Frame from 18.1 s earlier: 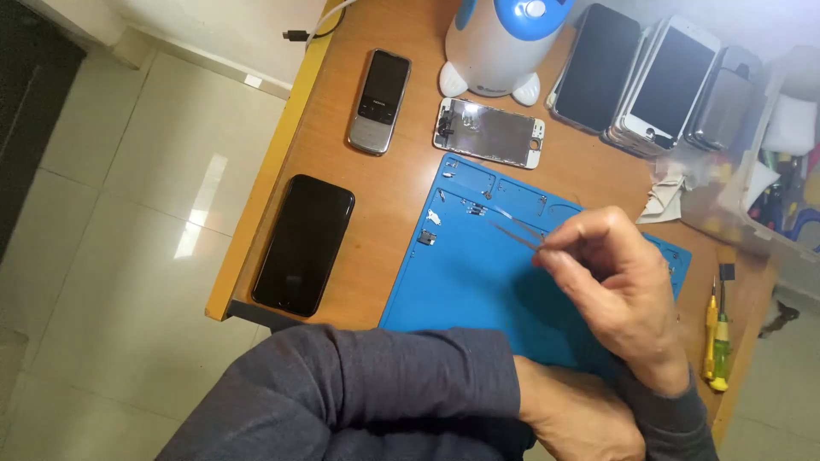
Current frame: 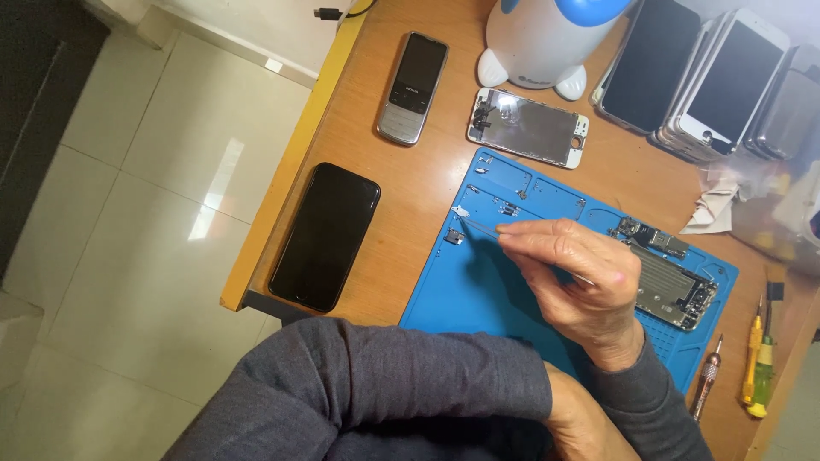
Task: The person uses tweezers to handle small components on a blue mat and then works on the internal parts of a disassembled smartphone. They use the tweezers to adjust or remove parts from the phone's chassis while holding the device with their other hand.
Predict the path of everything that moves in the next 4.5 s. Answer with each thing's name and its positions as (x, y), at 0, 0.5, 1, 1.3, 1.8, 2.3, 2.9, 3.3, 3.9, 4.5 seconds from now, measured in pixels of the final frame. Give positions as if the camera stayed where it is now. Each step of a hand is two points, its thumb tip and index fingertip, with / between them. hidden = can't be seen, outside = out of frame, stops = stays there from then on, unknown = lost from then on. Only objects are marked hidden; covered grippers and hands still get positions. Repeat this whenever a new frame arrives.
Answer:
metal tweezers: (528, 248) (527, 249) (526, 249) (526, 249) (533, 249) (638, 296) (661, 421) (662, 421) (668, 431) (655, 433)
right hand: (505, 240)/(495, 244) (506, 244)/(496, 245) (506, 242)/(494, 246) (504, 241)/(494, 244) (511, 241)/(501, 244) (612, 281)/(621, 276) (669, 426)/(653, 402) (669, 427)/(651, 402) (677, 438)/(653, 408) (654, 436)/(644, 408)

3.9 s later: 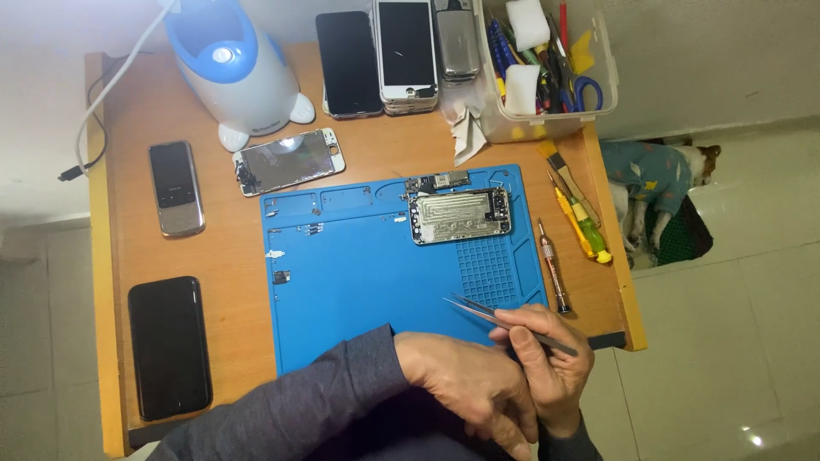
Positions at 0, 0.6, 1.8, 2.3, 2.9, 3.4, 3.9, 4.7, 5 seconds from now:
metal tweezers: (512, 325) (512, 333) (510, 339) (525, 346) (506, 287) (504, 279) (485, 280) stops
open silver phone chassis: (461, 215) (461, 215) (462, 233) (397, 294) (395, 291) (398, 286) stops
left hand: (524, 455)/(532, 451) (460, 318)/(459, 305) (436, 257)/(443, 219) (381, 330)/(359, 299) (384, 326)/(371, 292) (417, 313)/(401, 267) stops
right hand: (517, 327)/(498, 315) (510, 336)/(496, 319) (504, 340)/(490, 324) (530, 347)/(510, 333) (478, 289)/(481, 278) (473, 281)/(475, 259) (450, 277)/(452, 265) stops

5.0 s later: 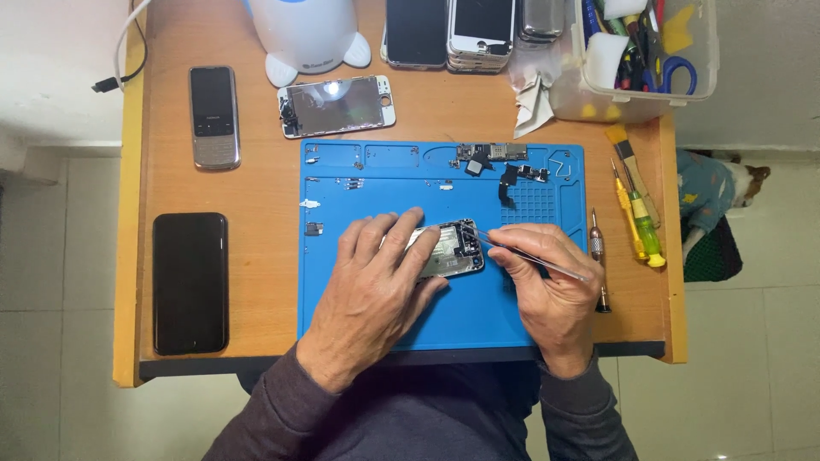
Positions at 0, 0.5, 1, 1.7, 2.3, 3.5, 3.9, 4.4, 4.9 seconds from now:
metal tweezers: (527, 255) (522, 252) (523, 251) (517, 238) (531, 234) (555, 274) (557, 274) (525, 257) (521, 294)
open silver phone chassis: (433, 251) (432, 252) (432, 251) (430, 250) (431, 251) (433, 251) (435, 251) (418, 207) (427, 109)
left hand: (446, 278)/(434, 230) (445, 279)/(431, 234) (444, 279)/(436, 228) (444, 279)/(434, 228) (444, 279)/(435, 228) (423, 269)/(448, 246) (440, 273)/(449, 234) (433, 235)/(400, 147) (439, 92)/(366, 1)
right hand: (490, 247)/(493, 235) (489, 245)/(491, 233) (489, 244)/(491, 233) (488, 233)/(488, 231) (497, 226)/(497, 224) (520, 266)/(521, 258) (519, 265)/(523, 256) (543, 266)/(511, 230) (454, 51)/(435, 54)

